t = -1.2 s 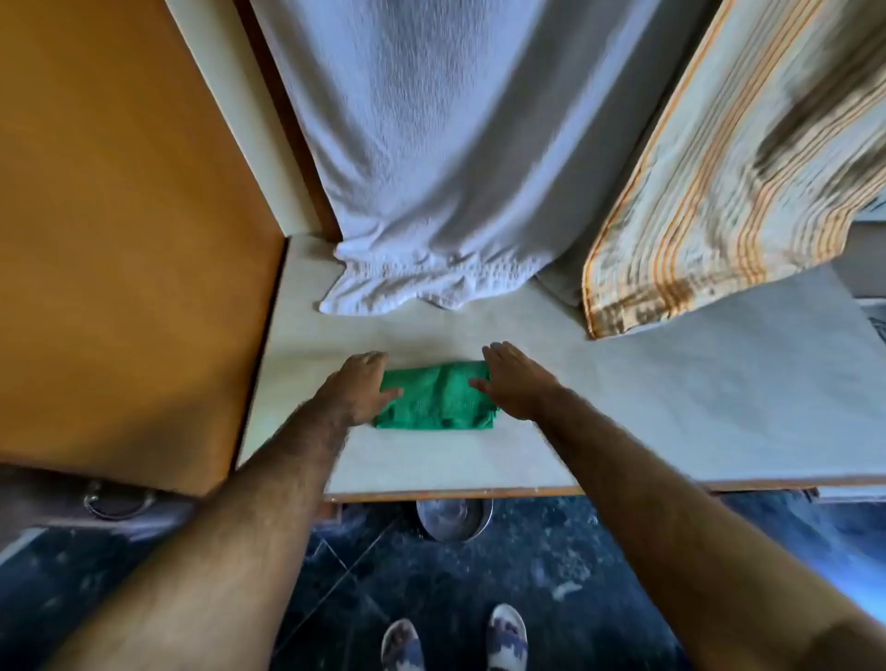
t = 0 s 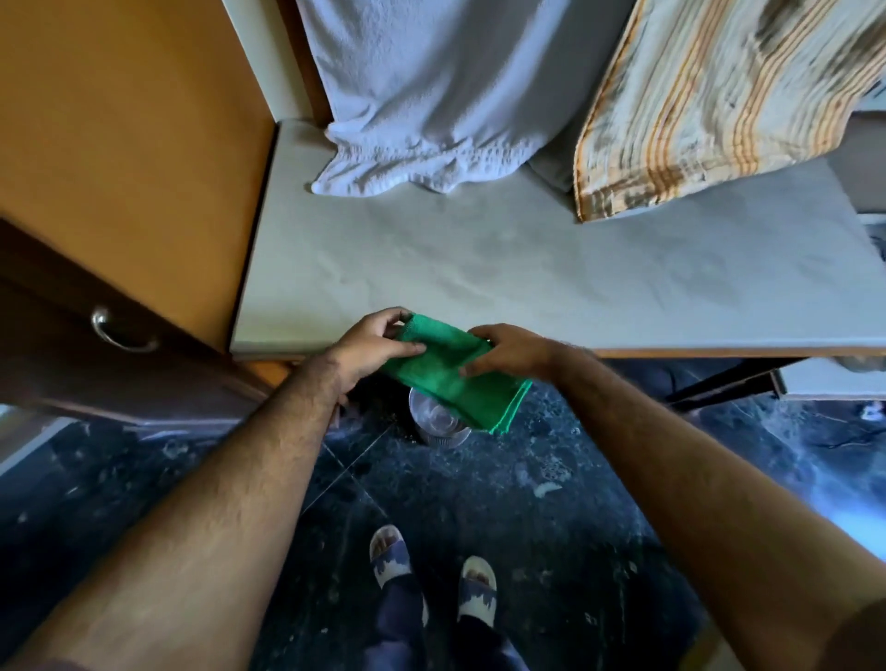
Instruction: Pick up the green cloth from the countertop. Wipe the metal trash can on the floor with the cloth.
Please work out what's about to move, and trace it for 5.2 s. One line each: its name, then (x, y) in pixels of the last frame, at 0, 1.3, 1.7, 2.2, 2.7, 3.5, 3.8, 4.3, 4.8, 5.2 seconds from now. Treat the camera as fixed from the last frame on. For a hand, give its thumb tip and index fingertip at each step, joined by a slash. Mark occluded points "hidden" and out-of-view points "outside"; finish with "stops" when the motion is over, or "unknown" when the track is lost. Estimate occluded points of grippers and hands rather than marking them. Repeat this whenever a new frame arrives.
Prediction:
green cloth: (454, 374) (391, 447) (420, 418) (415, 432) (424, 431) (422, 437) (418, 420) (420, 432) (434, 412) (403, 429)
perforated metal trash can: (439, 422) (441, 419) (439, 429) (436, 440) (429, 442) (434, 440) (434, 439) (434, 442) (427, 434) (427, 436)
left hand: (429, 346)/(420, 321) (384, 431)/(398, 434) (421, 412)/(416, 398) (418, 422)/(408, 415) (423, 426)/(418, 411) (425, 434)/(414, 419) (419, 411)/(415, 411) (417, 425)/(413, 417) (434, 404)/(436, 401) (399, 419)/(395, 415)
right hand: (466, 373)/(460, 355) (417, 431)/(420, 427) (427, 427)/(428, 427) (450, 429)/(450, 426) (453, 452)/(451, 441) (450, 440)/(448, 432) (453, 435)/(449, 429) (454, 435)/(452, 428) (449, 453)/(443, 439) (447, 447)/(441, 436)

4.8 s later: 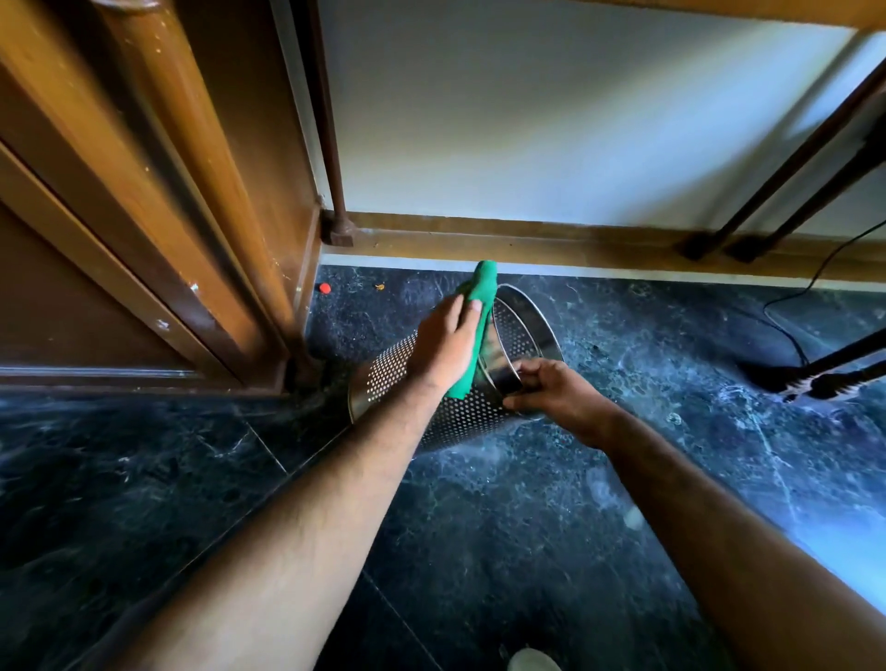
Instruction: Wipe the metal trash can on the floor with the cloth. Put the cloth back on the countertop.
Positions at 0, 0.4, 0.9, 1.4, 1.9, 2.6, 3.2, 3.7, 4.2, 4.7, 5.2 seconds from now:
green cloth: (475, 327) (404, 378) (471, 357) (470, 334) (435, 385) (406, 388) (442, 344) (402, 361) (425, 321) outside hidden
perforated metal trash can: (460, 374) (460, 376) (467, 382) (471, 400) (475, 414) (463, 403) (478, 375) (485, 354) (507, 327) stops
left hand: (480, 301)/(479, 307) (399, 352)/(389, 356) (472, 346)/(460, 329) (467, 310)/(460, 315) (432, 350)/(433, 372) (411, 349)/(406, 372) (431, 316)/(419, 307) (380, 332)/(387, 336) (398, 276)/(400, 287) outside unknown
right hand: (508, 409)/(494, 383) (504, 395)/(489, 375) (507, 380)/(503, 364) (536, 406)/(518, 382) (513, 379)/(509, 368) (497, 385)/(495, 373) (494, 384)/(492, 374) (472, 393)/(464, 381) (460, 358)/(448, 336) outside unknown

